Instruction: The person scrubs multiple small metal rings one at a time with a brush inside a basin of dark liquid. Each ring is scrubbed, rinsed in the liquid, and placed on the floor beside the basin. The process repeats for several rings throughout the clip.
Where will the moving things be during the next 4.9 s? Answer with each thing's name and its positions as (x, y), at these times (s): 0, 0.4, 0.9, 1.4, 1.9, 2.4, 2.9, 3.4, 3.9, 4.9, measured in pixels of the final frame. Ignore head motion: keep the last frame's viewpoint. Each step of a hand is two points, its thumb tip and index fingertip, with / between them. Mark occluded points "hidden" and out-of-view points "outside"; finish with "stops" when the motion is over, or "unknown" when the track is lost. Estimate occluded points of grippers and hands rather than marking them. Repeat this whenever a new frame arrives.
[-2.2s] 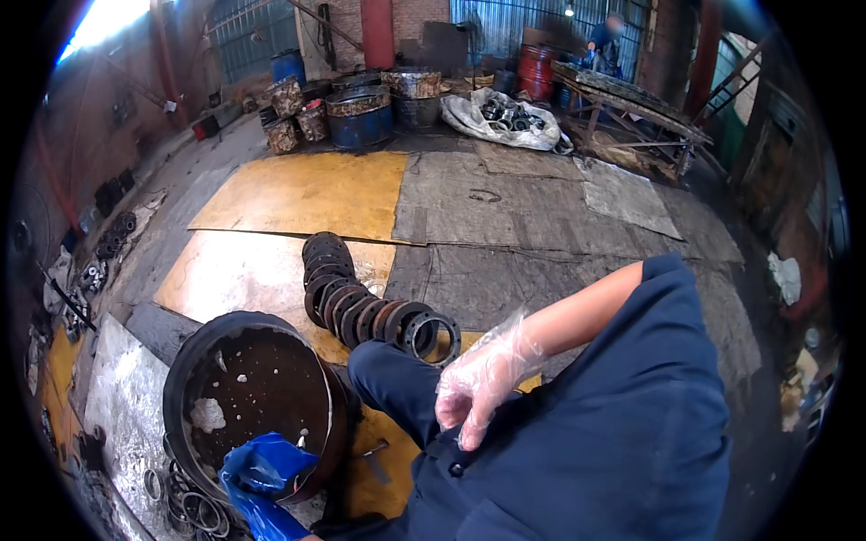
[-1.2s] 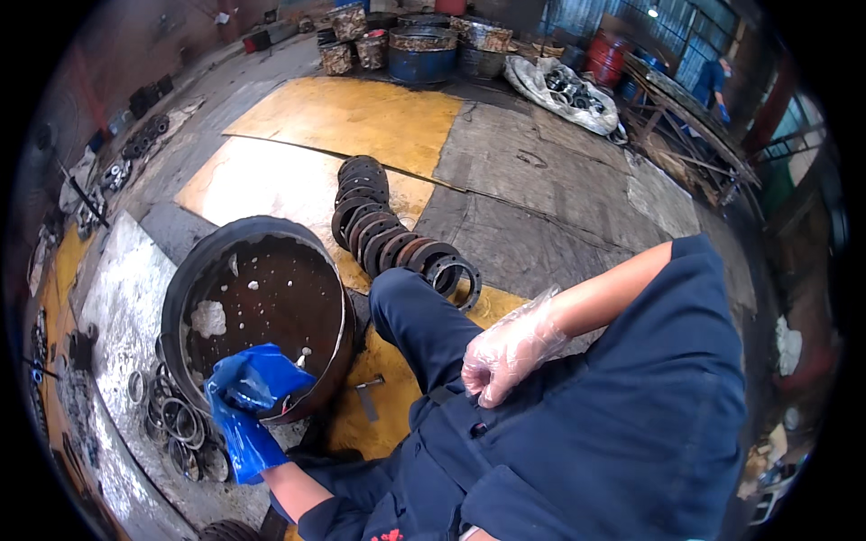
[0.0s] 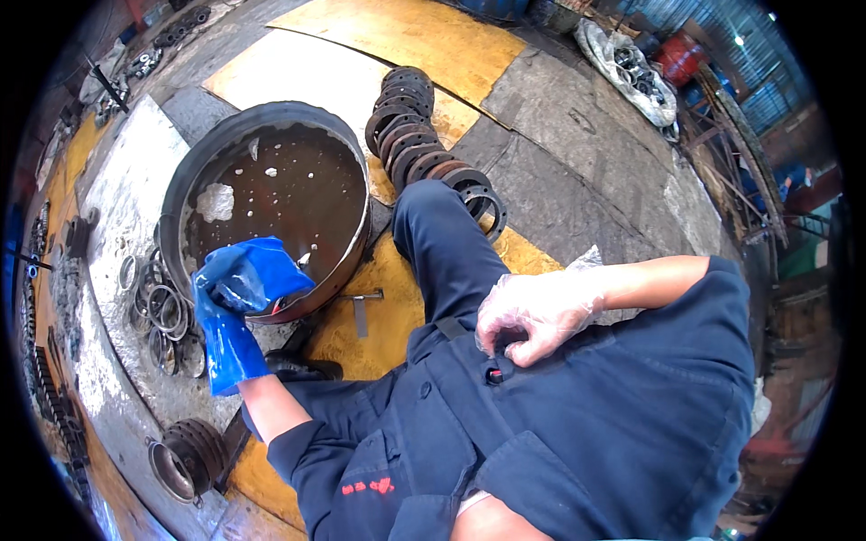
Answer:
left hand: (193, 273)/(212, 265) (208, 270)/(221, 260) (204, 263)/(219, 254) (206, 261)/(222, 250) (205, 260)/(222, 252) (196, 263)/(211, 258) (196, 263)/(215, 254) (195, 266)/(215, 258) (200, 266)/(213, 261) (216, 242)/(226, 234)
right hand: (515, 357)/(492, 349) (521, 348)/(499, 337) (529, 333)/(518, 331) (514, 334)/(507, 323) (533, 338)/(532, 328) (529, 347)/(521, 334) (309, 217)/(310, 241) (326, 220)/(320, 237) (310, 286)/(299, 280) (239, 256)/(234, 255)

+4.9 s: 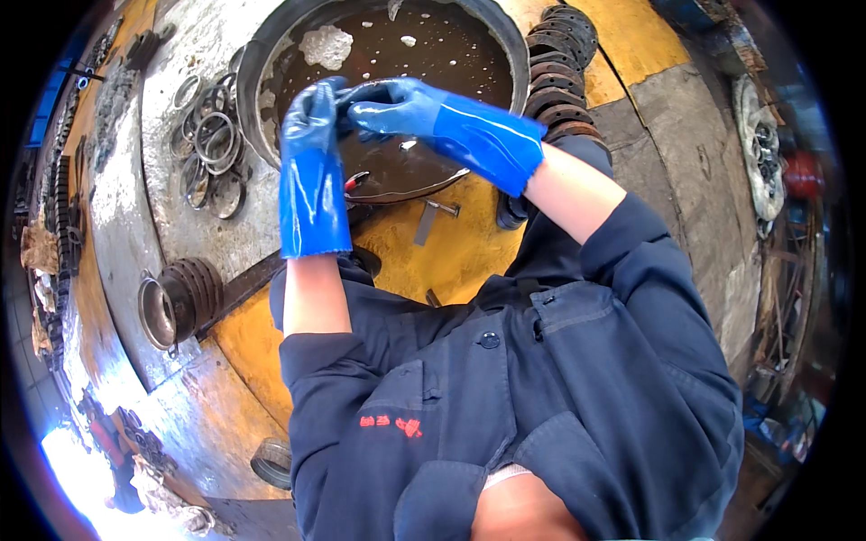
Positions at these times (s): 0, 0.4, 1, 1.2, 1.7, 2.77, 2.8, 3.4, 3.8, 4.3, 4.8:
brush with red-tipped black handle: (356, 181) (357, 188) (452, 66) (469, 33) (500, 20) (472, 20) (469, 21) (395, 70) (422, 79) (376, 108) (370, 107)
steel bearing ring: hidden hidden hidden hidden hidden hidden hidden (354, 151) (375, 120) (339, 142) (334, 147)
left hand: (322, 87)/(337, 83) (268, 91)/(284, 83) (379, 102)/(351, 98) (354, 80)/(343, 87) (398, 75)/(391, 74) (417, 125)/(423, 115) (415, 129)/(421, 118) (353, 137)/(348, 130) (353, 144)/(342, 138) (352, 150)/(339, 137) (347, 155)/(329, 143)
right hand: (350, 117)/(339, 111) (385, 176)/(382, 169) (436, 70)/(445, 77) (456, 34)/(466, 46) (485, 21)/(489, 32) (465, 25)/(465, 36) (460, 28)/(460, 38) (378, 80)/(376, 90) (410, 86)/(418, 89) (373, 114)/(367, 103) (365, 115)/(363, 105)

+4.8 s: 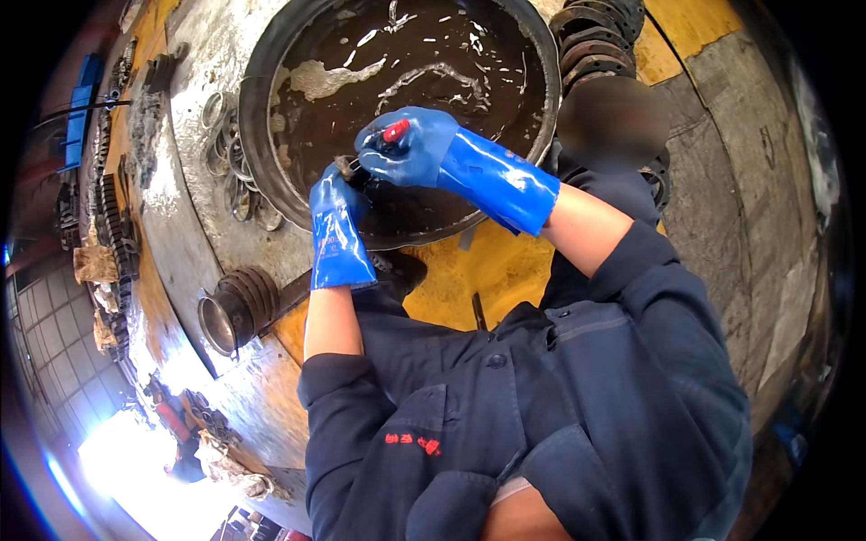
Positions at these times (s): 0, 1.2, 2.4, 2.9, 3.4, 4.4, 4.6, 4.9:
brush with red-tipped black handle: (376, 146) (390, 146) (434, 96) (449, 100) (420, 125) (417, 113) (452, 104) (437, 106)
steel bearing ring: (357, 173) (369, 176) (389, 151) (397, 154) (384, 149) (378, 153) (384, 155) (392, 148)
left hand: (371, 181)/(352, 168) (385, 184)/(369, 173) (385, 188)/(363, 178) (382, 173)/(366, 153) (393, 169)/(375, 159) (381, 184)/(355, 170) (370, 195)/(341, 178) (382, 177)/(363, 151)
right hand: (368, 161)/(368, 145) (378, 156)/(379, 142) (419, 108)/(429, 107) (433, 102)/(445, 111) (404, 135)/(405, 117) (401, 120)/(404, 117) (428, 113)/(440, 121) (417, 115)/(427, 123)

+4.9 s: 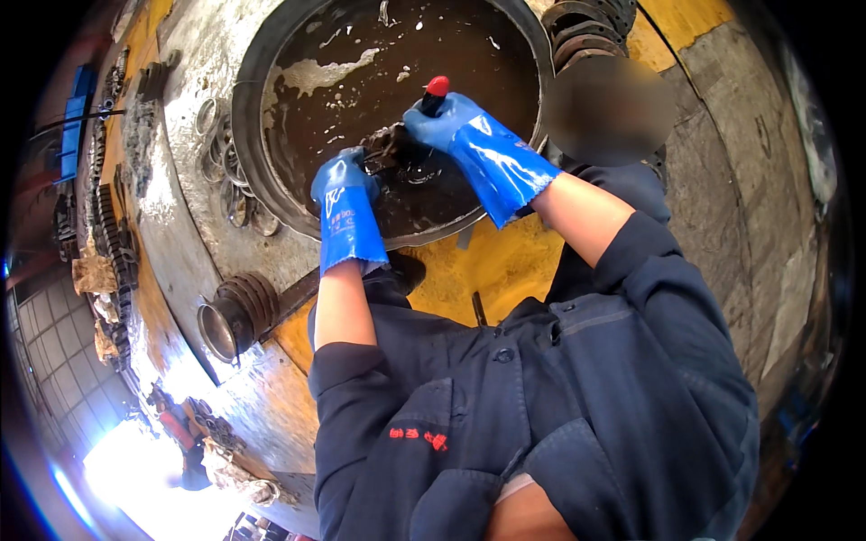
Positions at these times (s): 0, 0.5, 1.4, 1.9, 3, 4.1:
brush with red-tipped black handle: (426, 107) (388, 154) (436, 98) (414, 110) (443, 91) (398, 124)
steel bearing ring: (383, 151) (360, 169) (385, 148) (375, 156) (383, 150) (366, 163)
left hand: (375, 182)/(355, 156) (371, 180)/(362, 168) (374, 182)/(350, 169) (380, 182)/(366, 172) (378, 177)/(358, 158) (378, 179)/(361, 168)
right hand: (406, 118)/(417, 125) (372, 166)/(369, 149) (425, 102)/(439, 101) (399, 116)/(404, 110) (422, 92)/(437, 106) (378, 133)/(380, 124)

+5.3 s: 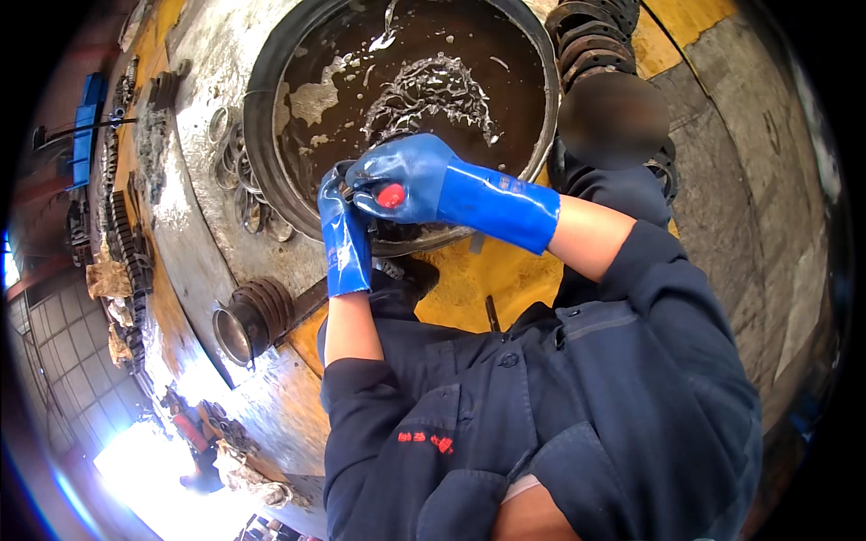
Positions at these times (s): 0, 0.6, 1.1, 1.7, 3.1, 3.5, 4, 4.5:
brush with red-tipped black handle: (376, 193) (445, 99) (402, 96) (441, 120) (408, 136) (395, 136) (425, 162) (424, 158)
steel bearing ring: (368, 203) (359, 162) (358, 170) (364, 159) (373, 171) (370, 175) (383, 158) (387, 169)
left hand: (354, 169)/(355, 159) (334, 181)/(321, 178) (336, 177)/(326, 178) (350, 167)/(335, 172) (365, 170)/(360, 164) (364, 167)/(359, 159) (374, 161)/(363, 154) (377, 169)/(369, 158)
right hand: (369, 204)/(353, 184) (428, 102)/(437, 121) (376, 111)/(383, 118) (430, 107)/(430, 122) (402, 156)/(419, 148) (380, 156)/(383, 140) (407, 164)/(413, 171) (421, 171)/(422, 150)

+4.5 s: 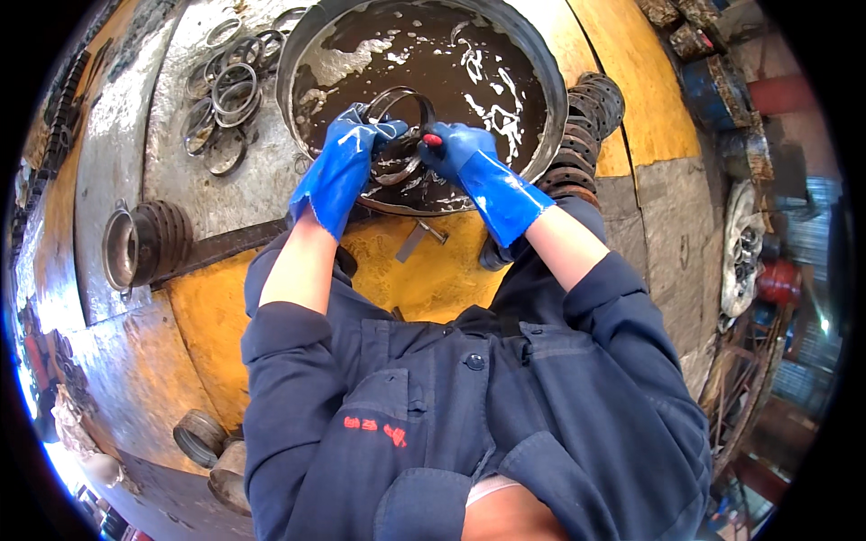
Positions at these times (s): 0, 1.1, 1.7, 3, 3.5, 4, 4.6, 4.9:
brush with red-tipped black handle: (428, 143) (434, 125) (442, 146) (428, 129) (404, 114) (429, 104) (412, 135) (433, 155)
steel bearing ring: (398, 134) (398, 128) (408, 125) (389, 157) (357, 157) (373, 143) stops
left hand: (392, 129)/(387, 117) (401, 128)/(390, 117) (413, 132)/(404, 121) (392, 123)/(400, 130) (367, 151)/(365, 141) (366, 151)/(362, 146) (366, 138)/(357, 133) (371, 140)/(354, 144)
right hand: (422, 152)/(428, 137) (421, 121)/(417, 102) (435, 135)/(425, 148) (415, 129)/(418, 139) (387, 115)/(379, 114) (415, 105)/(415, 115) (386, 146)/(382, 148) (416, 170)/(420, 179)

